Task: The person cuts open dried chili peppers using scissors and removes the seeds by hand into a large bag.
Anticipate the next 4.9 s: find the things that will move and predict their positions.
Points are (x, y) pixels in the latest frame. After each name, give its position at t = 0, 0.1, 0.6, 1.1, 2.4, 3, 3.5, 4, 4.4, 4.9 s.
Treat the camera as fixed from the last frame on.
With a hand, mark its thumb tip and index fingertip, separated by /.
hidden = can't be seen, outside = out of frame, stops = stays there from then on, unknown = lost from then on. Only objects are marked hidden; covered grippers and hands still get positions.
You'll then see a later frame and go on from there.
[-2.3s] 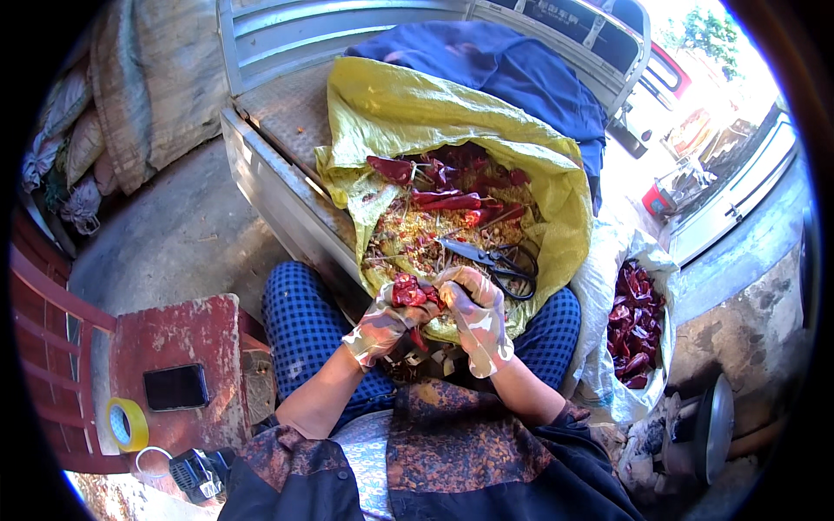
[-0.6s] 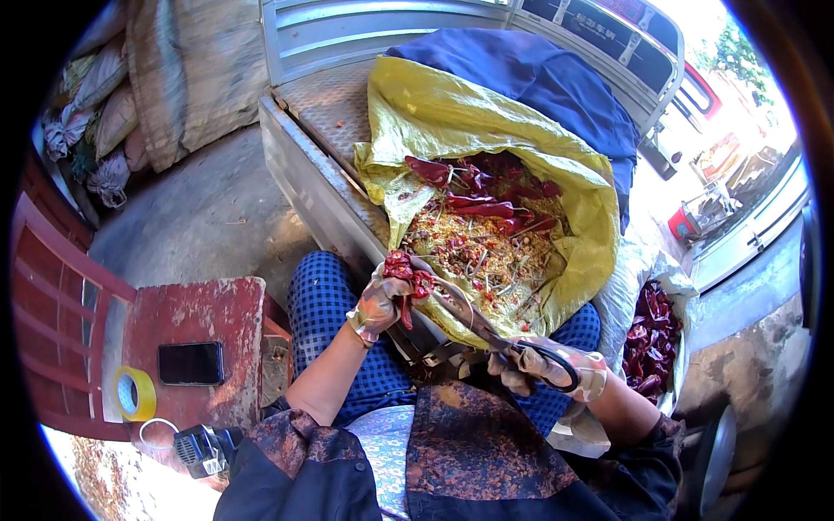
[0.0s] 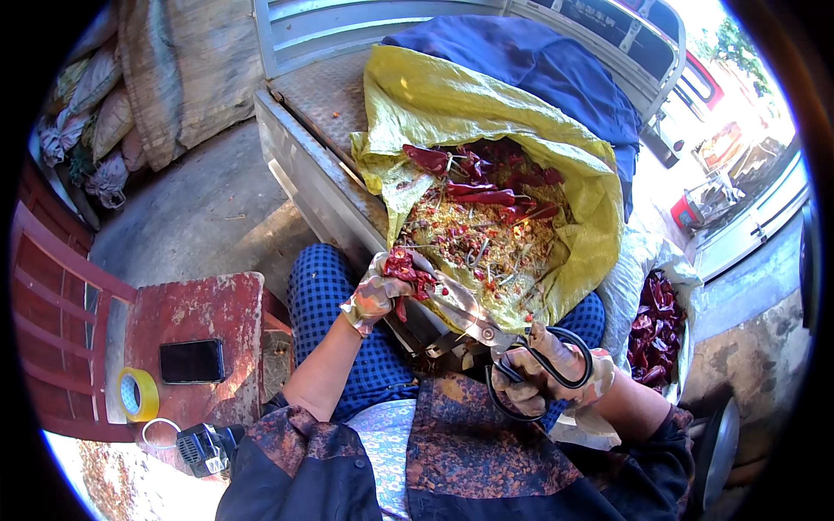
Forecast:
black-handled scissors: (496, 340) (495, 338) (495, 341) (480, 333) (463, 322) (510, 309) (491, 284) (491, 293) (519, 261) (516, 259)
bunch of dried red chilies: (407, 274) (406, 274) (406, 273) (403, 269) (416, 246) (419, 262) (426, 273) (427, 275) (420, 276) (429, 272)
left hand: (403, 289)/(420, 274) (403, 289)/(422, 271) (395, 292)/(419, 266) (401, 287)/(417, 255) (420, 245)/(433, 239) (422, 253)/(419, 266) (422, 261)/(424, 281) (430, 276)/(429, 286) (413, 277)/(412, 292) (432, 294)/(439, 273)
right hand: (536, 323)/(501, 389) (532, 320)/(501, 389) (530, 325)/(499, 385) (513, 327)/(474, 359) (460, 358)/(459, 328) (506, 342)/(522, 316) (502, 325)/(514, 289) (500, 322)/(512, 298) (532, 287)/(542, 262) (499, 209)/(508, 203)

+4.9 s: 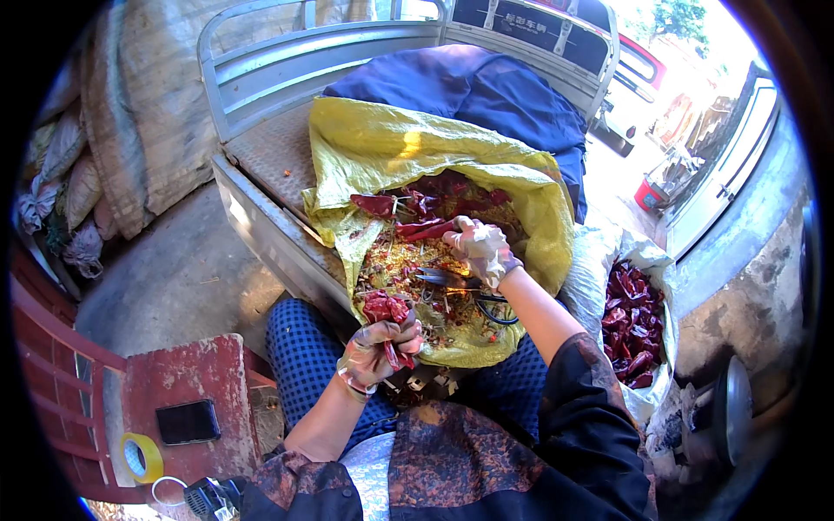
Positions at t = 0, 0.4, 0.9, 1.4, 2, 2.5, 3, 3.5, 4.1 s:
bunch of dried red chilies: (387, 313) (381, 299) (404, 318) (397, 311) (383, 304) (384, 298) (445, 302) (638, 306) hidden
left hand: (393, 332)/(397, 312) (391, 314)/(399, 292) (408, 341)/(422, 301) (407, 330)/(412, 323) (390, 314)/(398, 315) (387, 305)/(406, 337) (448, 331)/(467, 312) (509, 303)/(527, 299) (426, 301)/(454, 288)
right hand: (449, 239)/(458, 231) (482, 241)/(479, 232) (439, 323)/(429, 314) (432, 298)/(430, 298) (445, 314)/(441, 305) (404, 344)/(422, 281) (452, 337)/(469, 281) (638, 304)/(664, 292) (498, 239)/(500, 221)

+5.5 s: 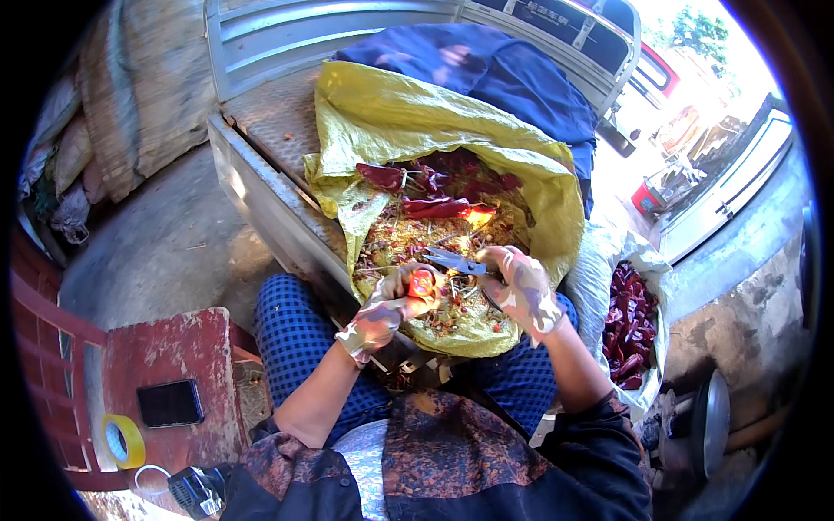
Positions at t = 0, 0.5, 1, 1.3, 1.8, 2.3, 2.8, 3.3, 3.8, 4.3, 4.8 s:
black-handled scissors: (477, 268) (485, 268) (477, 336) (471, 341) (455, 340) (431, 329) (404, 329) (391, 333) (408, 322) (437, 323) (436, 294)
bunch of dried red chilies: (421, 284) (423, 287) (401, 286) (395, 295) (388, 294) (375, 279) (362, 266) (363, 264) (368, 265) (375, 277) (385, 287)
left hand: (426, 307)/(432, 272) (415, 299)/(430, 279) (398, 288)/(411, 271) (379, 308)/(405, 278) (371, 292)/(390, 278) (361, 280)/(377, 268) (354, 276)/(366, 261) (349, 268)/(368, 257) (356, 269)/(367, 261) (359, 278)/(377, 268) (377, 279)/(384, 274)
right hand: (485, 287)/(483, 260) (507, 291)/(506, 270) (511, 328)/(479, 373) (512, 316)/(478, 380) (496, 308)/(468, 386) (478, 308)/(436, 372) (454, 328)/(411, 371) (424, 342)/(391, 375) (468, 314)/(420, 359) (454, 358)/(459, 316) (463, 328)/(469, 290)

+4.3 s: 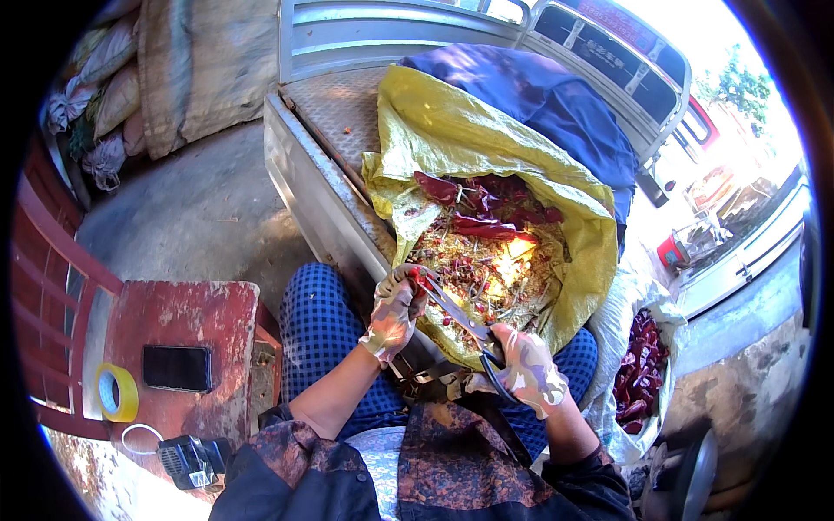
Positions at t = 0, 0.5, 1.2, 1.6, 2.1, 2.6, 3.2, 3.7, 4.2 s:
black-handled scissors: (478, 336) (483, 308) (499, 313) (527, 291) stops
bunch of dried red chilies: (420, 283) (427, 294) (435, 301) (430, 293) (436, 306) (475, 329) (454, 323) (442, 317) (421, 309)
left hand: (405, 281)/(422, 275) (421, 285)/(427, 282) (419, 298)/(435, 296) (434, 307)/(443, 299) (450, 322)/(454, 315) (477, 329)/(490, 309) (463, 345)/(476, 318) (454, 329)/(465, 317) (433, 320)/(438, 313)
right hand: (479, 374)/(491, 334) (493, 346)/(505, 312) (498, 339)/(516, 324) (533, 302)/(534, 287) (522, 236)/(518, 235) (506, 335)/(509, 324) (484, 321)/(481, 316) (499, 294)/(493, 300) (502, 221)/(496, 213)

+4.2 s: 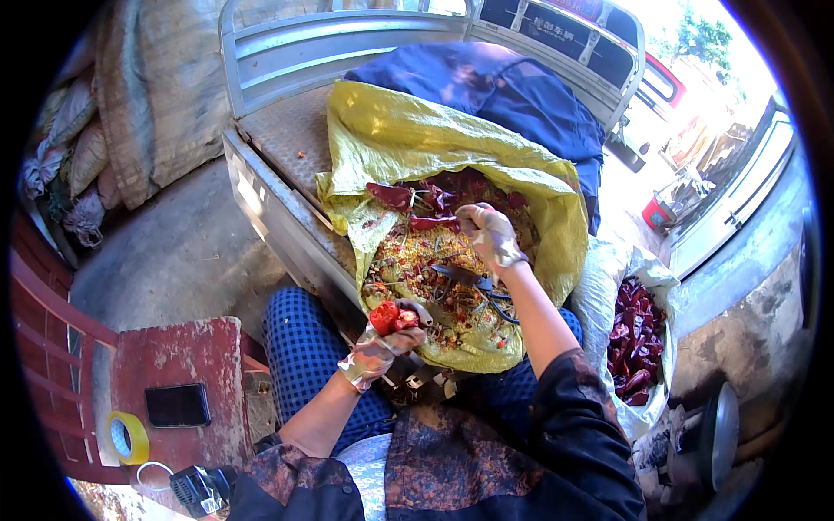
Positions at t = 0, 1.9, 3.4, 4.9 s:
bunch of dried red chilies: (391, 318) (404, 314) (408, 319) (376, 305)
left hand: (404, 326)/(410, 318) (408, 330)/(424, 335) (423, 326)/(421, 309) (396, 319)/(398, 296)
right hand: (463, 216)/(455, 209) (428, 322)/(427, 313) (440, 303)/(438, 312) (452, 215)/(456, 220)

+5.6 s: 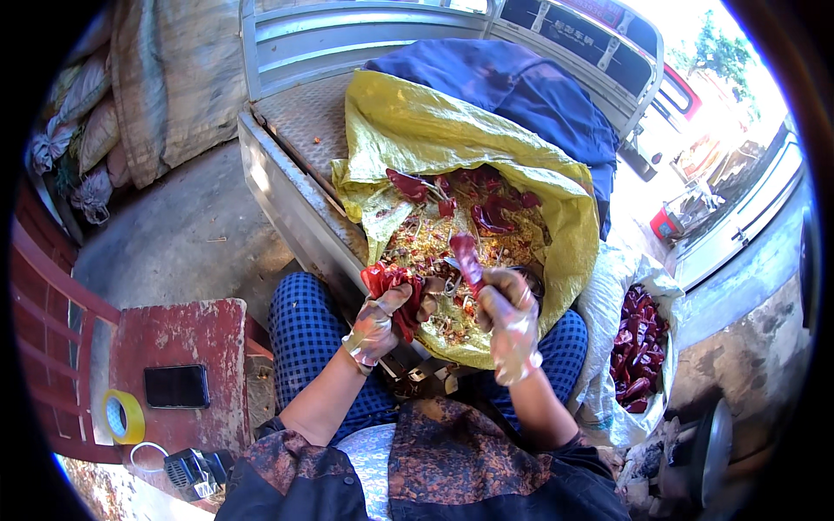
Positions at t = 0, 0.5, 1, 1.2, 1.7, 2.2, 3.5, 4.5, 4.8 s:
bunch of dried red chilies: (392, 287) (411, 290) (405, 297) (409, 302) (412, 308) (412, 302) (404, 303) (412, 300) (447, 306)
left hand: (405, 289)/(417, 284) (416, 307)/(423, 282) (427, 327)/(429, 282) (422, 331)/(432, 289) (407, 324)/(424, 306) (408, 308)/(420, 295) (420, 332)/(429, 306) (408, 323)/(425, 295) (441, 346)/(447, 313)
right hand: (487, 289)/(487, 277) (439, 342)/(433, 327) (455, 315)/(455, 303) (446, 304)/(439, 289) (449, 311)/(445, 297) (455, 292)/(453, 288) (446, 324)/(436, 301) (402, 336)/(446, 272) (443, 316)/(461, 284)

